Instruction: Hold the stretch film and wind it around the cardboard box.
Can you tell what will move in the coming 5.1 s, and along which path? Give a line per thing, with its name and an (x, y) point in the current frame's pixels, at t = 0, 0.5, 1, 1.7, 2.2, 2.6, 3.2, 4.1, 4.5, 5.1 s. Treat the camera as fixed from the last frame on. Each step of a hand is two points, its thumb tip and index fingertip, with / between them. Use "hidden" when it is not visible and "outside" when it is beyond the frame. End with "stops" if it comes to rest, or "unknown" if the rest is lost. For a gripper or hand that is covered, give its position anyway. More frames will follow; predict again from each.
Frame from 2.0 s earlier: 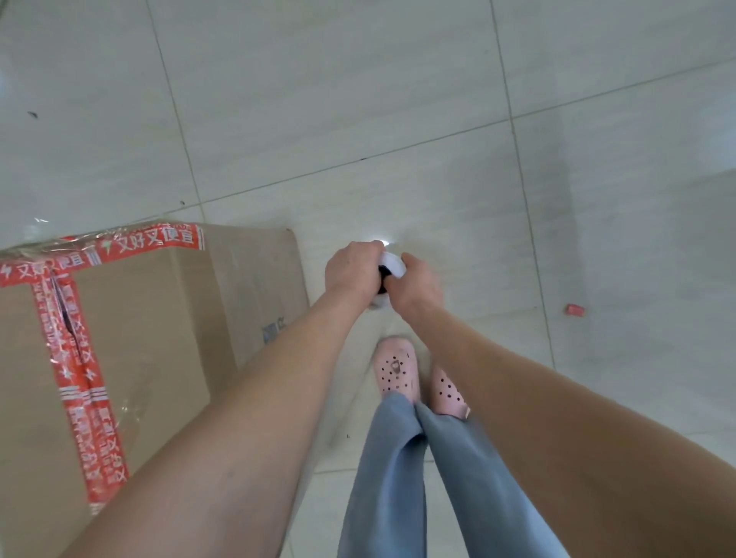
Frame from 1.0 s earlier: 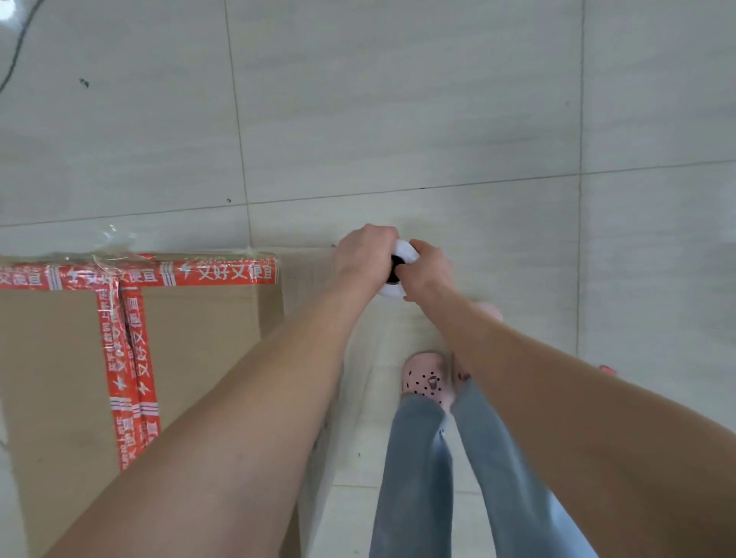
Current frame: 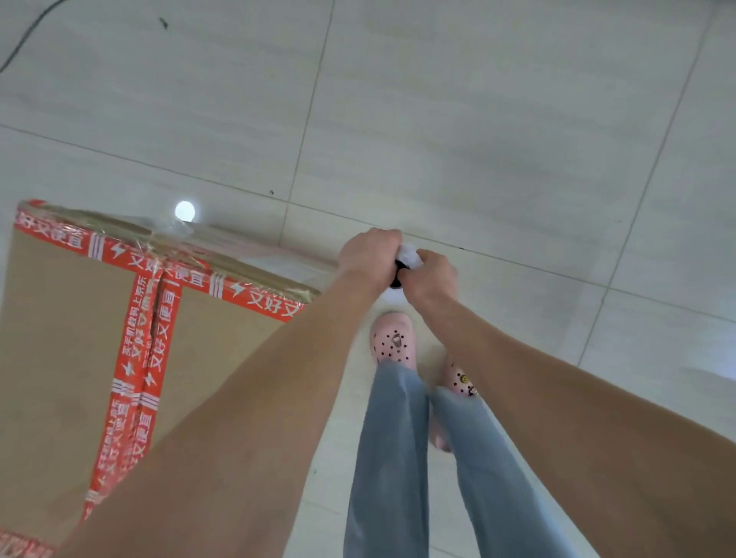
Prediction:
roll of clear stretch film: (399, 270) (349, 199) (343, 192) (303, 140) (317, 125) (285, 125) (234, 112) (169, 108) (175, 98) (97, 121)
left hand: (385, 259)/(388, 247) (339, 203)/(329, 214) (325, 181)/(334, 169) (296, 144)/(286, 160) (298, 126)/(305, 127) (269, 126)/(271, 129) (217, 106)/(220, 102) (164, 118)/(164, 135) (169, 110)/(171, 103) (97, 133)/(87, 143)
right hand: (409, 275)/(405, 273) (349, 201)/(376, 191) (351, 199)/(349, 195) (309, 130)/(320, 120) (323, 117)/(316, 104) (290, 108)/(279, 101) (233, 102)/(236, 101) (167, 95)/(169, 96) (179, 98)/(171, 97) (89, 109)/(107, 97)

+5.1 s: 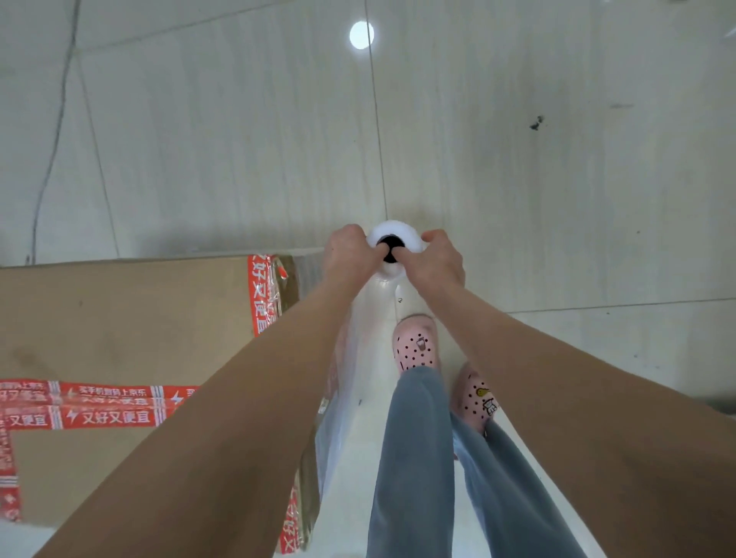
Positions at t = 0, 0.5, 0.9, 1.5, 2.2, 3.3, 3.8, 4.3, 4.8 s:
roll of clear stretch film: (391, 247) (390, 236) (345, 202) (343, 183) (306, 143) (217, 132) (177, 127) (151, 120) (139, 121)
left hand: (379, 245)/(363, 253) (373, 220)/(379, 212) (330, 195)/(322, 187) (322, 173)/(325, 168) (283, 140)/(288, 130) (209, 139)/(201, 148) (173, 137)/(165, 141) (147, 130)/(143, 134) (123, 135)/(135, 133)
right hand: (398, 246)/(420, 236) (398, 234)/(405, 218) (355, 196)/(373, 184) (354, 178)/(353, 168) (306, 134)/(315, 140) (222, 120)/(223, 116) (172, 108)/(173, 101) (149, 102)/(154, 109) (131, 105)/(137, 114)

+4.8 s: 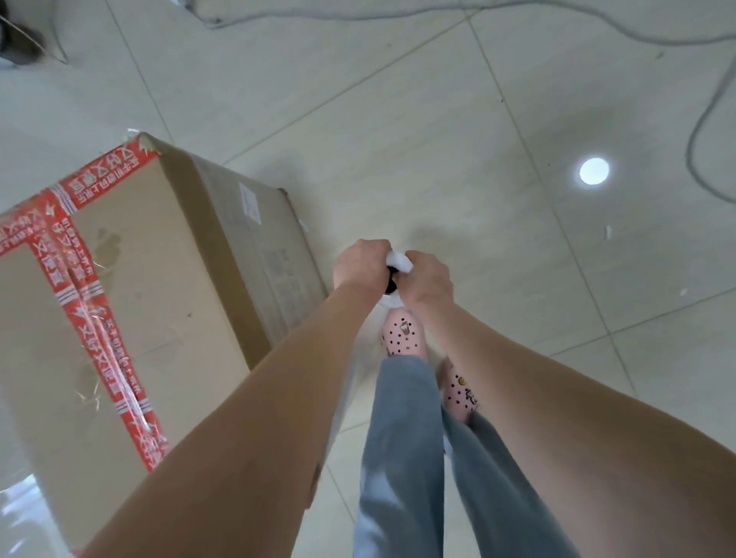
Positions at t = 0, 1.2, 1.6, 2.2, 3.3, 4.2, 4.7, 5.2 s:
roll of clear stretch film: (393, 278) (321, 178) (313, 164) (278, 132) (246, 81) (181, 58) (164, 54) (120, 58)
left hand: (373, 266)/(382, 262) (310, 180)/(301, 188) (298, 162)/(299, 145) (266, 134)/(262, 139) (235, 86)/(227, 92) (170, 66)/(171, 73) (153, 58)/(156, 50) (112, 62)/(115, 76)
right hand: (405, 273)/(400, 276) (332, 168)/(341, 154) (321, 159)/(324, 165) (283, 114)/(294, 104) (247, 63)/(249, 53) (178, 49)/(192, 40) (167, 44)/(170, 52) (116, 40)/(122, 37)

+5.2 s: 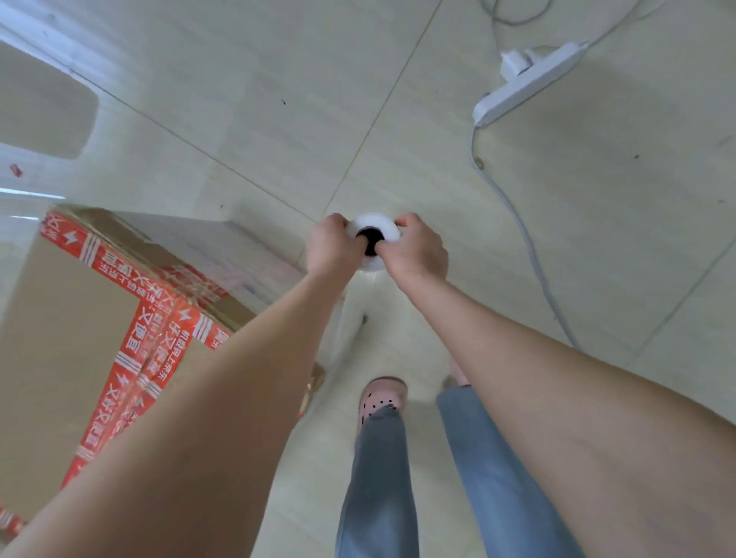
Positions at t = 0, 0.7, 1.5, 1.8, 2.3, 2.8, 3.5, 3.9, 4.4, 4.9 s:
roll of clear stretch film: (370, 240) (371, 218) (293, 170) (268, 160) (243, 143) (200, 124) (163, 130) (127, 133) (84, 128) (66, 145)
left hand: (361, 236)/(351, 235) (348, 209)/(357, 193) (278, 166)/(278, 159) (253, 161)/(252, 161) (231, 147)/(229, 146) (186, 131)/(186, 136) (143, 138)/(152, 128) (115, 143)/(113, 144) (86, 137)/(101, 155) (57, 158)/(63, 161)
right hand: (383, 242)/(392, 226) (380, 217)/(377, 215) (300, 167)/(300, 160) (273, 151)/(269, 140) (248, 134)/(250, 134) (199, 111)/(198, 104) (160, 119)/(167, 124) (126, 117)/(127, 118) (71, 118)/(96, 118) (56, 130)/(66, 133)

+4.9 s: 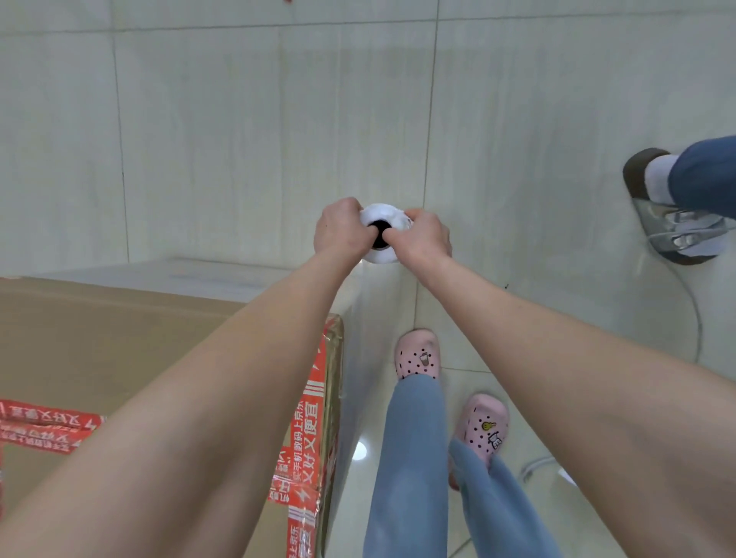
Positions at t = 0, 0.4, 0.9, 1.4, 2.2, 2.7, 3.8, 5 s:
roll of clear stretch film: (382, 234) (345, 208) (329, 192) (279, 173) (274, 166) (203, 173) (136, 165) (89, 176)
left hand: (363, 226)/(360, 222) (333, 210)/(325, 214) (308, 185)/(310, 180) (272, 176)/(265, 192) (247, 164)/(249, 159) (198, 183)/(203, 195) (133, 178)/(134, 187) (85, 186)/(91, 200)
right hand: (393, 234)/(394, 230) (353, 211)/(353, 196) (335, 188)/(330, 178) (281, 155)/(294, 142) (272, 158)/(273, 140) (205, 167)/(221, 145) (125, 152)/(126, 144) (87, 165)/(92, 163)

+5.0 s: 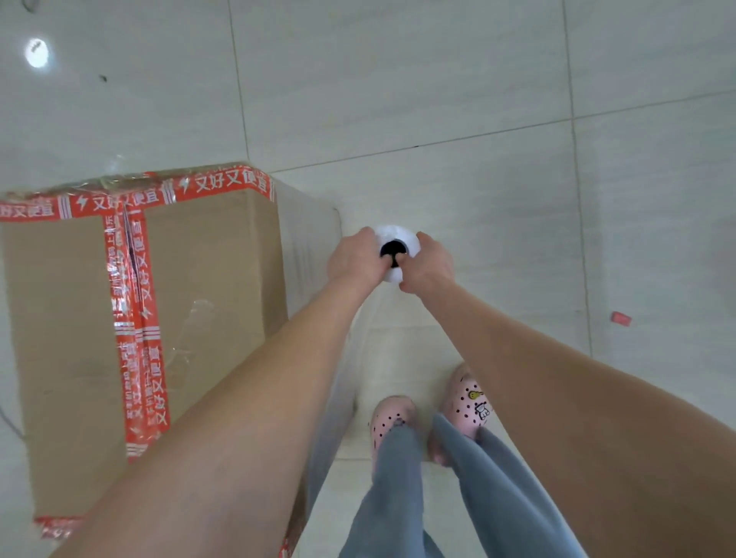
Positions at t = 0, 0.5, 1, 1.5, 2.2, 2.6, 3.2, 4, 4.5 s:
roll of clear stretch film: (393, 252) (391, 223) (372, 178) (364, 161) (338, 115) (288, 94) (268, 89) (216, 79) (187, 83)
left hand: (382, 253)/(370, 247) (376, 204)/(378, 200) (361, 178)/(353, 179) (346, 145)/(350, 144) (321, 108)/(323, 108) (276, 99)/(264, 102) (248, 85)/(256, 87) (198, 77)/(201, 76) (174, 89)/(176, 93)
right hand: (404, 256)/(407, 254) (403, 218)/(407, 200) (381, 179)/(390, 179) (373, 158)/(372, 155) (342, 106)/(341, 105) (293, 77)/(297, 66) (267, 82)/(269, 84) (216, 70)/(231, 73) (182, 69)/(187, 67)

